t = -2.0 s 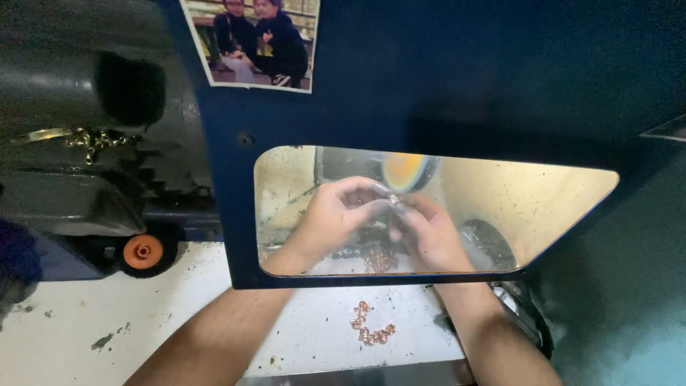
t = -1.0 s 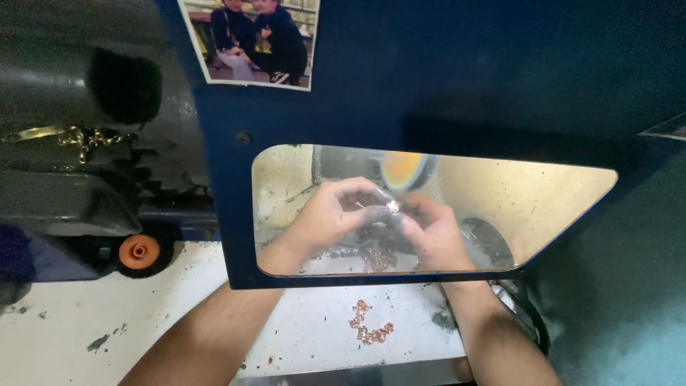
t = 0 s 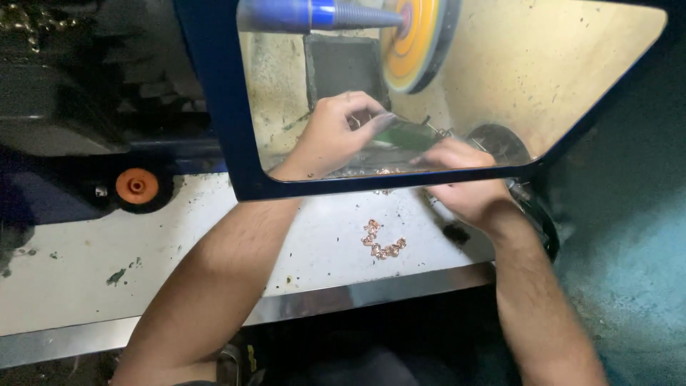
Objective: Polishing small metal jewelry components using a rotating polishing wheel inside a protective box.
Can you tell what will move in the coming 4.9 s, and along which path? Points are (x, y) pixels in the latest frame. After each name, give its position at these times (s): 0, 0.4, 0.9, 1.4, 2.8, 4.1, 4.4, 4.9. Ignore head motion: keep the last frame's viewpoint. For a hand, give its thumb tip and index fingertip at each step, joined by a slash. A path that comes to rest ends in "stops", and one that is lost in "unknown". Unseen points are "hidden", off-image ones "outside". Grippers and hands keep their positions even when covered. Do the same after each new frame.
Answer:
small rose-gold jewelry piece: (404, 162) (404, 198) (404, 239) (396, 237) stops
small rose-gold jewelry piece: hidden hidden hidden hidden (389, 112) (392, 98) (397, 94) (401, 95)
left hand: (389, 114)/(393, 118) (395, 120)/(391, 123) (394, 122)/(390, 126) (395, 129)/(397, 127) (379, 106)/(386, 98) (389, 94)/(387, 86) (396, 92)/(394, 86) (398, 94)/(399, 90)
right hand: (416, 175)/(416, 163) (418, 221)/(411, 212) (412, 239)/(414, 232) (427, 179)/(429, 154) (394, 122)/(387, 115) (401, 105)/(388, 98) (401, 100)/(398, 91) (404, 98)/(406, 100)

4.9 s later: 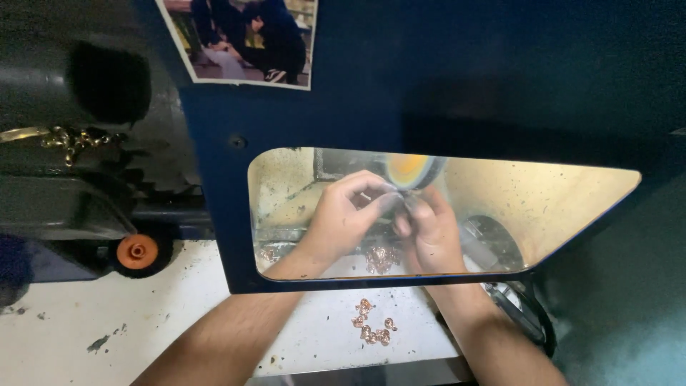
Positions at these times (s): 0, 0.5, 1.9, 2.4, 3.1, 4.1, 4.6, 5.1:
small rose-gold jewelry piece: (401, 193) (399, 194) (397, 191) (391, 188) (392, 203) (370, 182) (369, 181) (382, 190)
green polishing compound bar: hidden hidden hidden hidden hidden (398, 200) (398, 196) (380, 208)
left hand: (398, 195)/(399, 190) (394, 193)/(397, 188) (387, 192)/(391, 186) (384, 183)/(387, 180) (389, 205)/(394, 188) (366, 181)/(369, 167) (364, 179)/(367, 166) (376, 190)/(378, 175)
right hand: (404, 194)/(406, 195) (399, 191)/(398, 187) (398, 195)/(401, 201) (393, 191)/(392, 194) (393, 207)/(393, 210) (396, 211)/(406, 175) (392, 201)/(405, 176) (382, 204)/(387, 183)

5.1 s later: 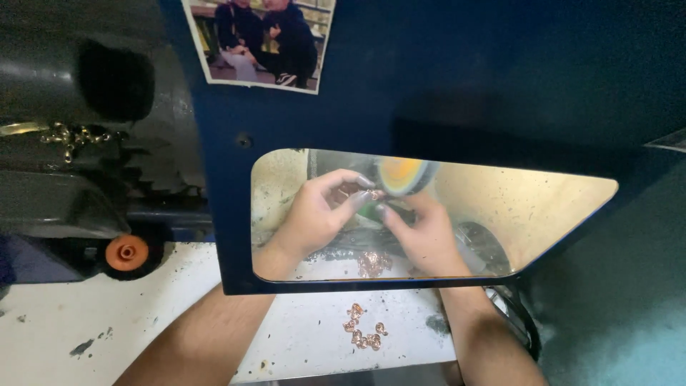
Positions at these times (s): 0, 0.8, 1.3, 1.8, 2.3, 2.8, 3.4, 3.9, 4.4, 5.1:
small rose-gold jewelry piece: (377, 194) (386, 189) (385, 202) (390, 195) (388, 193) (387, 199) (386, 191) (387, 207) (388, 199) (392, 202)
left hand: (371, 194)/(374, 180) (382, 190)/(383, 182) (378, 203)/(382, 191) (382, 198)/(384, 191) (381, 196)/(385, 188) (379, 204)/(382, 199) (380, 193)/(383, 188) (379, 206)/(383, 198) (382, 201)/(386, 197) (384, 204)/(390, 197)
right hand: (376, 209)/(382, 188) (388, 198)/(393, 206) (384, 209)/(388, 206) (390, 198)/(388, 202) (387, 197)/(388, 202) (392, 210)/(388, 205) (386, 200)/(391, 209) (392, 213)/(395, 204) (383, 206)/(379, 204) (393, 209)/(399, 204)

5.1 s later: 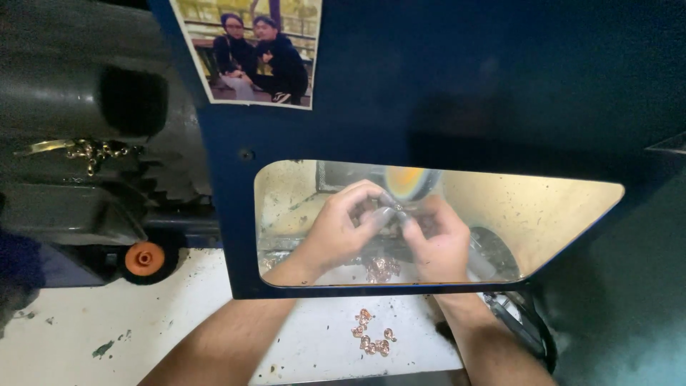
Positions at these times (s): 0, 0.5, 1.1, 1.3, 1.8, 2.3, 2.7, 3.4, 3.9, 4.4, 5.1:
left hand: (388, 210)/(394, 203) (399, 199)/(406, 193) (384, 216)/(394, 208) (391, 206)/(395, 200) (392, 198)/(392, 195) (402, 200)/(403, 196) (403, 206)/(406, 198) (405, 207)/(407, 200) (397, 222)/(399, 211) (398, 221)/(402, 205) (390, 211)/(394, 202)
right hand: (398, 215)/(405, 210) (395, 211)/(400, 210) (398, 222)/(398, 211) (395, 217)/(391, 215) (397, 202)/(392, 205) (402, 208)/(404, 197) (401, 210)/(404, 208) (405, 212)/(401, 211) (403, 232)/(405, 225) (401, 231)/(398, 223) (399, 226)/(398, 218)

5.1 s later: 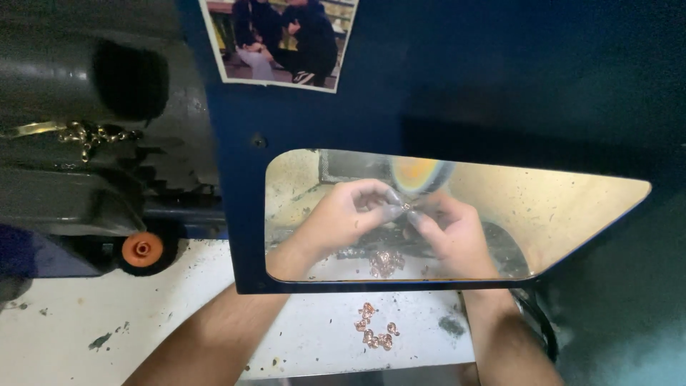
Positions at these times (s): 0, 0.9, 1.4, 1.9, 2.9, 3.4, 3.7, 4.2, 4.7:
left hand: (401, 205)/(404, 196) (402, 193)/(410, 196) (407, 214)/(415, 218) (401, 211)/(406, 213) (405, 206)/(410, 195) (401, 191)/(403, 186) (403, 199)/(406, 194) (405, 209)/(408, 203) (402, 213)/(403, 201)
right hand: (407, 221)/(405, 212) (414, 190)/(404, 189) (420, 218)/(416, 223) (402, 217)/(403, 207) (412, 217)/(413, 215) (404, 200)/(408, 205) (403, 207)/(402, 209) (407, 221)/(408, 218) (402, 224)/(405, 223)

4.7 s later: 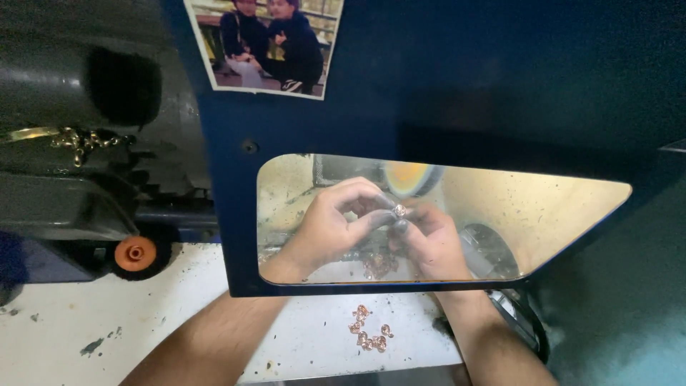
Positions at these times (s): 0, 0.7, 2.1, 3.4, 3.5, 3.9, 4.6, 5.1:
small rose-gold jewelry piece: (401, 210) (397, 201) (396, 202) (392, 205) (392, 203) (394, 194) hidden hidden
left hand: (393, 215)/(394, 203) (378, 209)/(389, 201) (386, 202)/(392, 191) (385, 201)/(391, 195) (387, 204)/(394, 196) (385, 195)/(390, 187) (378, 198)/(378, 208) (378, 244)/(392, 227)
right hand: (394, 226)/(398, 225) (393, 211)/(388, 208) (400, 208)/(385, 208) (385, 213)/(382, 206) (380, 219)/(374, 212) (399, 198)/(390, 198) (395, 259)/(391, 254) (406, 266)/(392, 256)

